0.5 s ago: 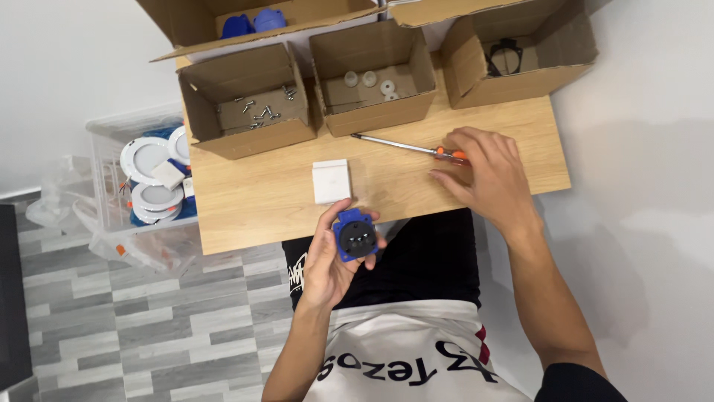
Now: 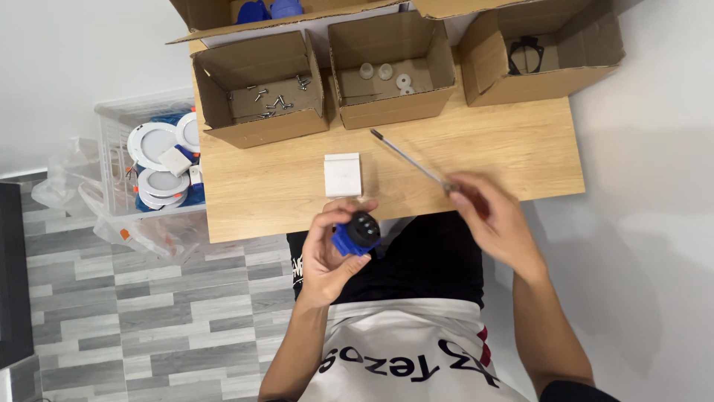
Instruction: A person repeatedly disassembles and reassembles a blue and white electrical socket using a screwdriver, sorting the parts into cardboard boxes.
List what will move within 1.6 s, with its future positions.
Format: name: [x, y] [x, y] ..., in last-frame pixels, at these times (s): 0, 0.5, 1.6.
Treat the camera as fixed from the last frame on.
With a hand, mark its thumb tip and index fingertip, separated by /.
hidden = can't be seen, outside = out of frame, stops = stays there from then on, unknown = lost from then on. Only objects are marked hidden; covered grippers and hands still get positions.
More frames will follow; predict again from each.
blue and black electrical socket: [357, 234] [341, 238] [357, 194]
orange-handled screwdriver: [430, 176] [415, 250] [414, 246]
left hand: [369, 255]/[349, 212] [371, 247]/[351, 216] [387, 202]/[365, 167]
right hand: [449, 199]/[445, 177] [437, 281]/[421, 248] [431, 278]/[421, 248]

